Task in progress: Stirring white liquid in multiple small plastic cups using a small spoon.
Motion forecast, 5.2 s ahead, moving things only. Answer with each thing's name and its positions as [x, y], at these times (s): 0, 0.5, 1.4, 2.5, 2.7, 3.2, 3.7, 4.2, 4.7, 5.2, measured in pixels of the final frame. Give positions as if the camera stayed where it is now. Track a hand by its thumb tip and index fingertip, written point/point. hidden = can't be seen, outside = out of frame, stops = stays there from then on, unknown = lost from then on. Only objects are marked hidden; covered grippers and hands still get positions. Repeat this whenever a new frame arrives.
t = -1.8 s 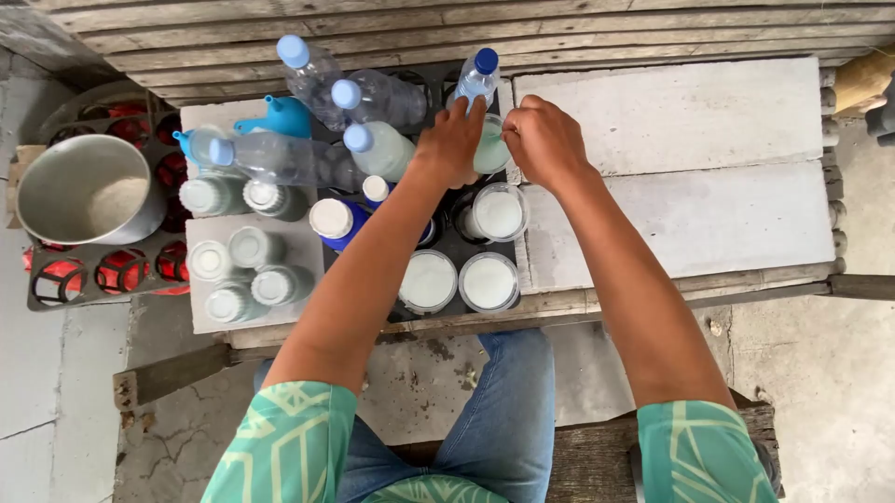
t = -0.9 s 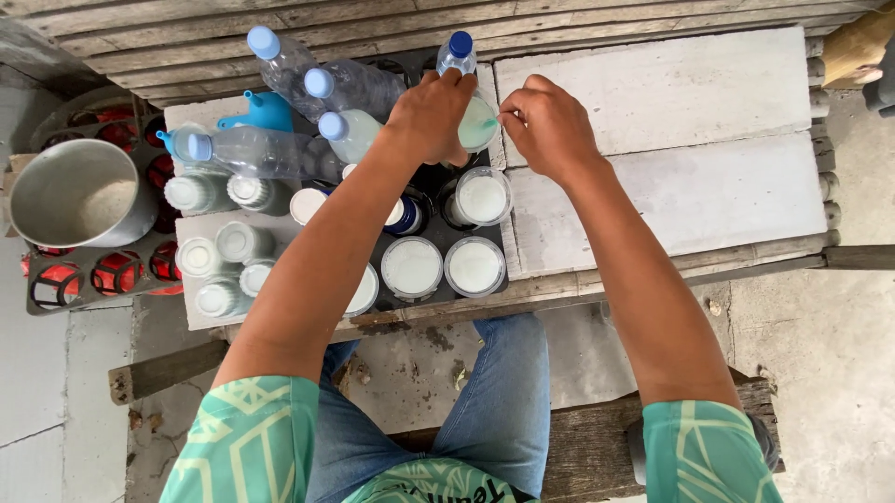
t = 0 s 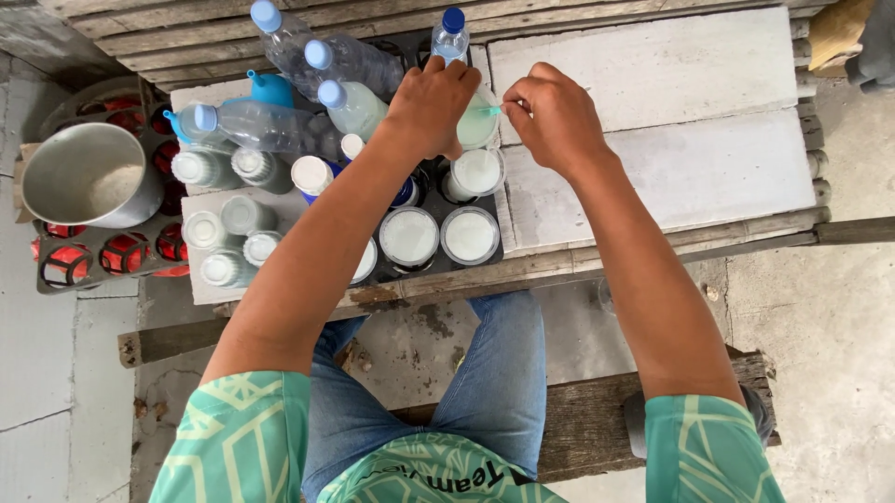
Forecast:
small teal plastic spoon: [498, 109] [497, 111] [497, 114] [500, 114] [501, 114] [503, 113] [503, 112] [487, 104] [516, 116] [490, 163]
clear plastic cup of whitish liquid: [475, 120] [472, 126] [470, 130] [470, 129] [471, 129] [471, 129] [472, 130] [462, 120] [457, 115] [459, 113]
left hand: [450, 151]/[464, 88] [449, 156]/[464, 87] [439, 158]/[462, 90] [440, 158]/[465, 88] [441, 156]/[465, 85] [437, 153]/[465, 87] [439, 154]/[467, 88] [441, 149]/[460, 82] [445, 150]/[451, 86] [445, 150]/[455, 69]
right hand: [508, 106]/[510, 106] [508, 109]/[509, 109] [510, 111]/[512, 113] [513, 112]/[515, 112] [514, 111]/[517, 113] [516, 112]/[519, 114] [518, 110]/[518, 111] [506, 101]/[502, 102] [551, 122]/[548, 124] [505, 165]/[508, 176]

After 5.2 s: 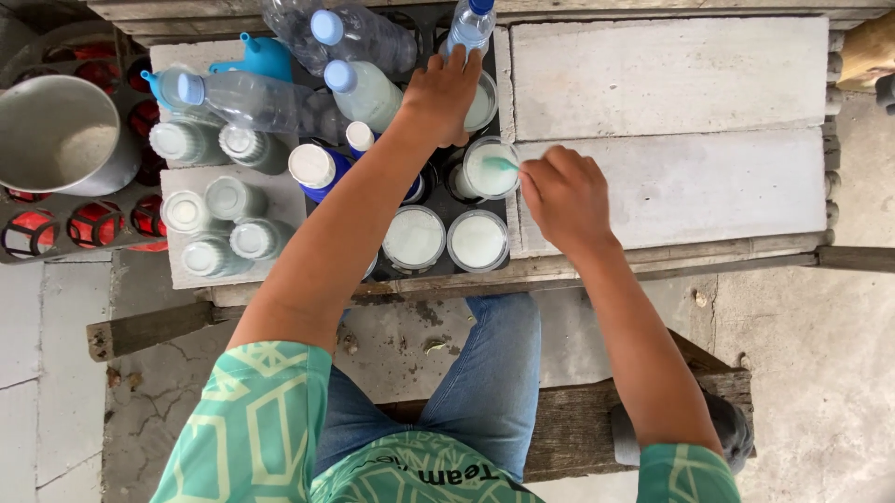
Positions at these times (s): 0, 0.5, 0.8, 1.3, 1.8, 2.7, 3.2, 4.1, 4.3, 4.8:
small teal plastic spoon: [510, 166] hidden hidden hidden hidden [500, 166] [482, 244] hidden hidden hidden
left hand: [457, 141]/[475, 52] [364, 280]/[359, 237] [335, 356]/[344, 339] [319, 356]/[335, 348] [320, 354]/[333, 348] [324, 354]/[337, 345] [329, 353]/[342, 344] [326, 353]/[338, 344] [326, 354]/[339, 345] [449, 299]/[458, 299]
right hand: [528, 170]/[529, 181] [501, 162]/[508, 174] [504, 160]/[506, 173] [503, 162]/[501, 170] [506, 155]/[504, 163] [520, 171]/[520, 179] [498, 251]/[497, 254] [489, 242]/[494, 255] stops

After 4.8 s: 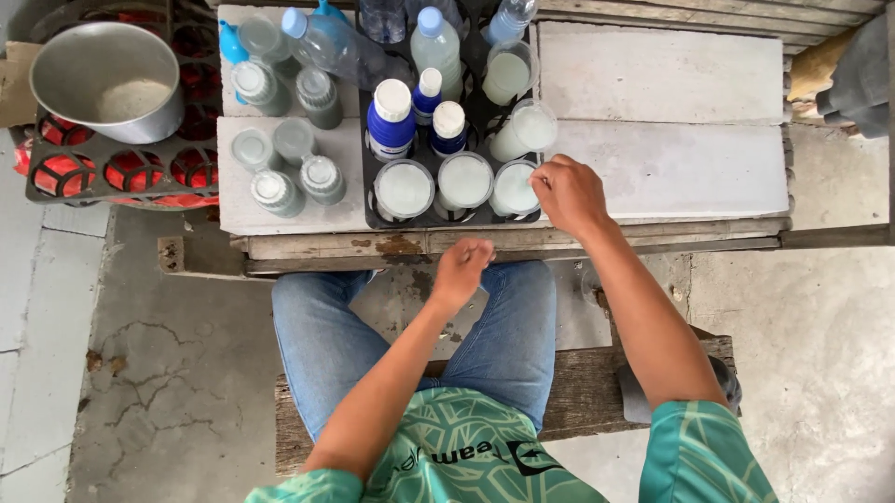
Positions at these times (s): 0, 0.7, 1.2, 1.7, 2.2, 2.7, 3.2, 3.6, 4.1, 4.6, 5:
small teal plastic spoon: hidden hidden hidden hidden hidden hidden [539, 180] [554, 172] [538, 162] hidden hidden
left hand: [486, 242]/[489, 247] [512, 201]/[514, 210] [514, 202]/[517, 211] [516, 201]/[517, 211] [515, 200]/[515, 209] [515, 202]/[516, 209] [513, 200]/[514, 209] [508, 203]/[508, 213] [461, 209]/[469, 220] [453, 203]/[464, 210] [453, 203]/[463, 207]
right hand: [535, 180]/[537, 189] [538, 177]/[543, 190] [540, 179]/[545, 195] [537, 183]/[540, 196] [533, 183]/[537, 194] [540, 176]/[542, 188] [552, 177]/[553, 186] [565, 175]/[565, 174] [558, 162]/[555, 157] [479, 173]/[484, 178] [478, 172]/[487, 184]

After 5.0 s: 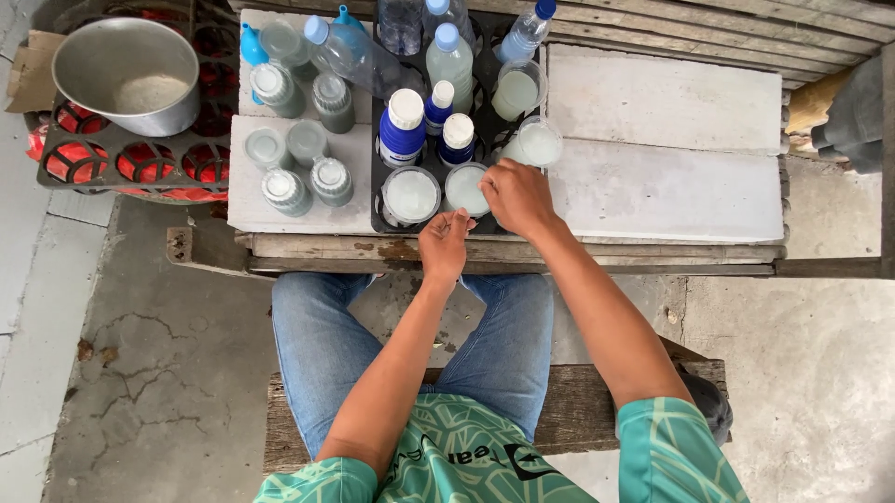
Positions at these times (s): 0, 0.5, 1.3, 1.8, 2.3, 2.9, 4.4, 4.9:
small teal plastic spoon: hidden hidden hidden hidden hidden hidden [468, 168] [418, 178]
left hand: [457, 210]/[467, 215] [458, 209]/[468, 215] [458, 210]/[469, 215] [459, 208]/[469, 214] [457, 210]/[469, 215] [459, 210]/[469, 214] [395, 228]/[410, 238] [387, 210]/[397, 218]
right hand: [484, 181]/[492, 194] [483, 185]/[490, 196] [486, 177]/[493, 188] [488, 177]/[495, 193] [482, 181]/[488, 192] [486, 176]/[492, 189] [479, 167]/[478, 166] [431, 180]/[427, 180]

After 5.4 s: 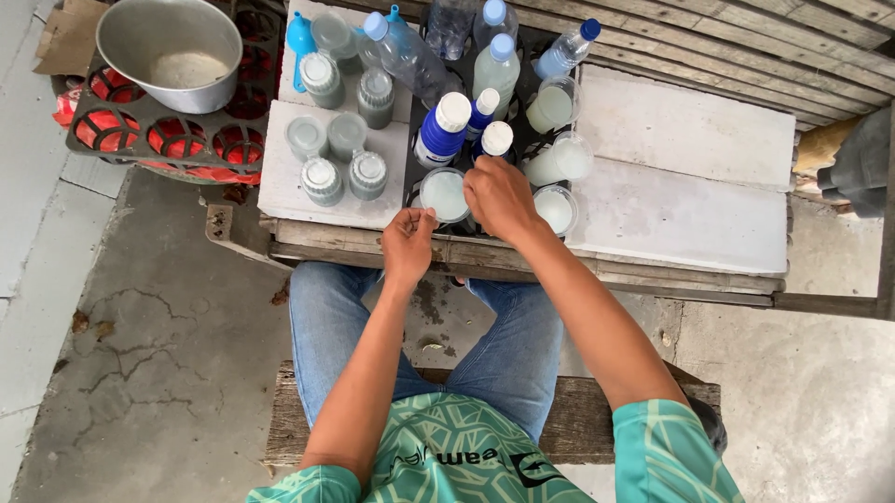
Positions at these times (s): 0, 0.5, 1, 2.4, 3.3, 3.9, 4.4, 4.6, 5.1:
right hand: [465, 186]/[475, 197] [466, 190]/[475, 200] [463, 190]/[474, 203] [461, 185]/[471, 200] [461, 184]/[470, 200] [466, 182]/[472, 195] [464, 187]/[472, 199] [467, 182]/[475, 197] [517, 193]/[518, 192]

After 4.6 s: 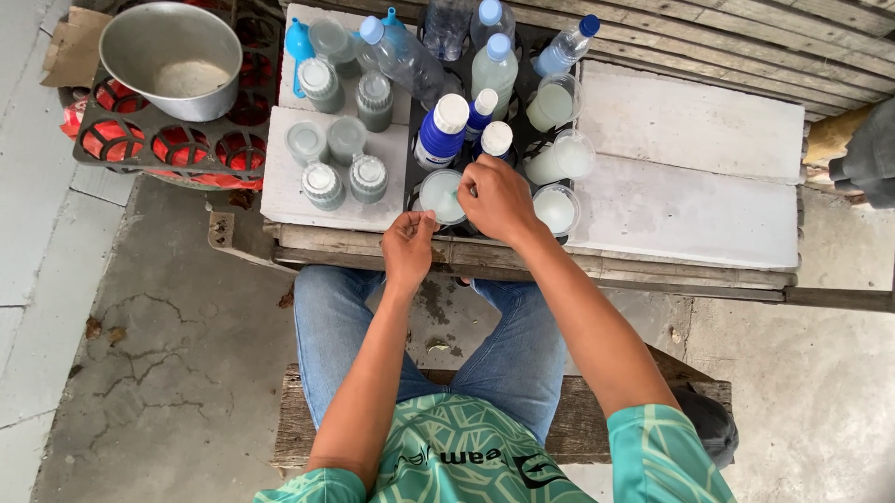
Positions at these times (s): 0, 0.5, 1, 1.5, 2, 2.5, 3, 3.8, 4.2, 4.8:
small teal plastic spoon: hidden [493, 181] [516, 250] [531, 241] stops
small clear container with hinged lid: hidden hidden hidden hidden hidden hidden hidden hidden [376, 189] [446, 265]
left hand: [424, 212]/[431, 218] [422, 214]/[433, 222] [419, 239]/[425, 247] [416, 254]/[418, 263] [400, 239]/[393, 240] [366, 202]/[372, 160] [362, 190]/[370, 170] [372, 203]/[380, 162] [389, 218]/[383, 164] [438, 278]/[424, 285]
right hand: [466, 183]/[473, 198] [515, 193]/[516, 192] [536, 270]/[537, 276] [540, 268]/[538, 271] [535, 264]/[532, 267] [524, 272]/[520, 270] [441, 298]/[437, 289] [394, 263]/[388, 246] [413, 267]/[404, 252] [472, 283]/[462, 269]

